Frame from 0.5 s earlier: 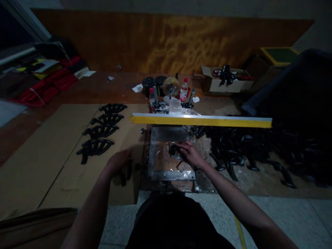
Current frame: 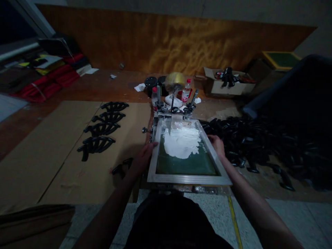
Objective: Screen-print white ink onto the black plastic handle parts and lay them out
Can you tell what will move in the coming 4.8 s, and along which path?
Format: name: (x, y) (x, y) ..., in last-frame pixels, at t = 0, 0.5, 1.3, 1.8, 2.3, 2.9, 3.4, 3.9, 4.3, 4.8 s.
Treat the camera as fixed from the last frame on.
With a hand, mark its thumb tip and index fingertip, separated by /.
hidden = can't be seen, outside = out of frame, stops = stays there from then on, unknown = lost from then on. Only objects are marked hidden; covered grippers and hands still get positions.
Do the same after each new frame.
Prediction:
aluminium screen-printing frame: (183, 149) (179, 151) (182, 148) (191, 119) (191, 119) (194, 118) (179, 151) (179, 150) (180, 151) (196, 122)
small ink squeegee: (177, 124) (174, 152) (179, 105) (179, 105) (179, 105) (179, 105) (179, 105) (175, 150) (177, 130) (180, 106)
black plastic handle: hidden hidden hidden (175, 149) (108, 179) (111, 176) (114, 173) stops
black plastic handle: hidden hidden hidden hidden (209, 155) (172, 150) hidden hidden hidden (174, 149)
left hand: (152, 145)/(156, 143) (157, 156)/(156, 150) (153, 146)/(155, 144) (164, 145)/(168, 146) (120, 180)/(122, 175) (144, 119)/(151, 118) (157, 155)/(154, 149) (158, 156)/(156, 150) (156, 153)/(154, 147) (154, 128)/(157, 125)
right hand: (205, 137)/(200, 135) (179, 153)/(176, 152) (193, 120)/(193, 114) (177, 153)/(178, 151) (212, 156)/(208, 154) (177, 156)/(170, 151) (191, 132)/(192, 120) (181, 155)/(177, 154) (179, 134)/(176, 124) (181, 150)/(183, 149)

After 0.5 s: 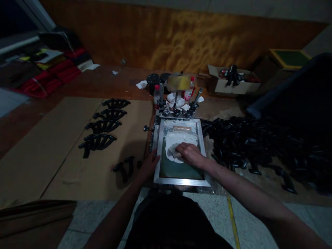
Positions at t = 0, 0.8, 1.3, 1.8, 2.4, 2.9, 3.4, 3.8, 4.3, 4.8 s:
aluminium screen-printing frame: (181, 151) (184, 149) (196, 119) (196, 119) (199, 118) (181, 151) (181, 150) (182, 151) (199, 122) (187, 121)
small ink squeegee: (176, 152) (182, 105) (182, 105) (182, 105) (182, 105) (182, 105) (177, 150) (180, 130) (183, 105) (183, 105)
black plastic handle: hidden hidden (177, 149) (109, 177) (112, 174) (115, 171) stops
black plastic handle: hidden hidden hidden (211, 155) (173, 149) hidden hidden hidden (176, 149) hidden
left hand: (159, 155)/(158, 149) (155, 145)/(157, 143) (166, 144)/(170, 146) (122, 178)/(124, 173) (147, 118)/(153, 117) (159, 155)/(156, 148) (159, 155)/(157, 149) (158, 152)/(156, 146) (157, 128)/(159, 124) unknown
right hand: (181, 153)/(178, 152) (196, 120)/(196, 113) (179, 153)/(179, 150) (214, 156)/(210, 155) (179, 156)/(172, 150) (194, 132)/(195, 120) (183, 155)/(179, 154) (182, 133)/(179, 123) (183, 150)/(185, 149) (206, 151)/(202, 151)

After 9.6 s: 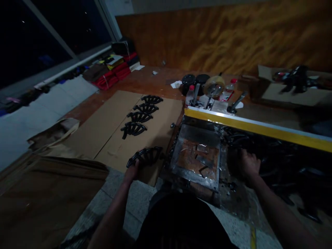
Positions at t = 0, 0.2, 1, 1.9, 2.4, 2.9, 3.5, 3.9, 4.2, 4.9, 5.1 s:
aluminium screen-printing frame: (246, 124) (246, 124) (210, 156) (205, 155) (222, 149) (226, 113) stops
small ink squeegee: (220, 107) (220, 107) (220, 107) (199, 159) (219, 111) stops
black plastic handle: (158, 152) (158, 152) (158, 152) (158, 152) (158, 152) (158, 152) (148, 152) (144, 154) (142, 152) (130, 146) (131, 146)
black plastic handle: (151, 154) (151, 154) (151, 154) (151, 154) (151, 154) (151, 154) (142, 155) (139, 153) (136, 150) (125, 142) (126, 141)
black plastic handle: (145, 156) (145, 156) (145, 156) (145, 156) (145, 156) (145, 156) (129, 157) (125, 150) (123, 147) (119, 139) (121, 138)
black plastic handle: (139, 157) (139, 157) (139, 157) (139, 157) (139, 157) (139, 157) (129, 162) (125, 152) (123, 150) (115, 139) (117, 139)
black plastic handle: hidden hidden (133, 162) (133, 162) (133, 162) (133, 162) (125, 169) (120, 154) (118, 153) (110, 138) (111, 139)
black plastic handle: (242, 154) (226, 149) hidden hidden hidden (191, 148) (156, 149) stops
right hand: (238, 158)/(238, 155) (219, 153)/(225, 151) (241, 142)/(240, 139) (203, 162)/(199, 159) (252, 123)/(247, 125) (196, 153)/(196, 152) (147, 164)/(151, 159) (146, 170)/(145, 163) (147, 165)/(146, 164) (144, 164)/(142, 164) (167, 155)/(165, 154)

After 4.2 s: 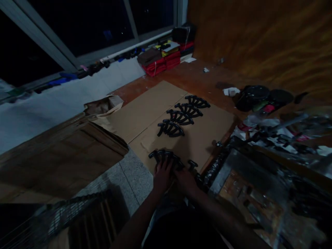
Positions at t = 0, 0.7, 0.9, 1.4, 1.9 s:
aluminium screen-printing frame: (309, 163) (309, 163) (309, 163) (309, 163) (304, 187)
black plastic handle: (177, 164) (164, 148) (166, 151) (180, 165) (180, 165)
black plastic handle: (172, 159) (161, 142) (164, 144) (177, 161) (177, 161)
black plastic handle: (167, 156) (157, 139) (161, 140) (174, 157) (174, 157)
black plastic handle: (161, 155) (154, 136) (157, 139) (171, 154) (171, 154)
black plastic handle: (155, 155) (149, 133) (152, 137) (167, 152) (167, 152)
black plastic handle: hidden hidden hidden (286, 244) (247, 199)
left hand: (172, 174)/(172, 161) (155, 154)/(157, 145) (163, 156)/(165, 147) (219, 178)/(219, 169) outside/(312, 172)
right hand: (176, 178)/(174, 175) (176, 178)/(172, 175) (208, 184)/(204, 179) outside/(289, 241) (255, 214)/(245, 198)

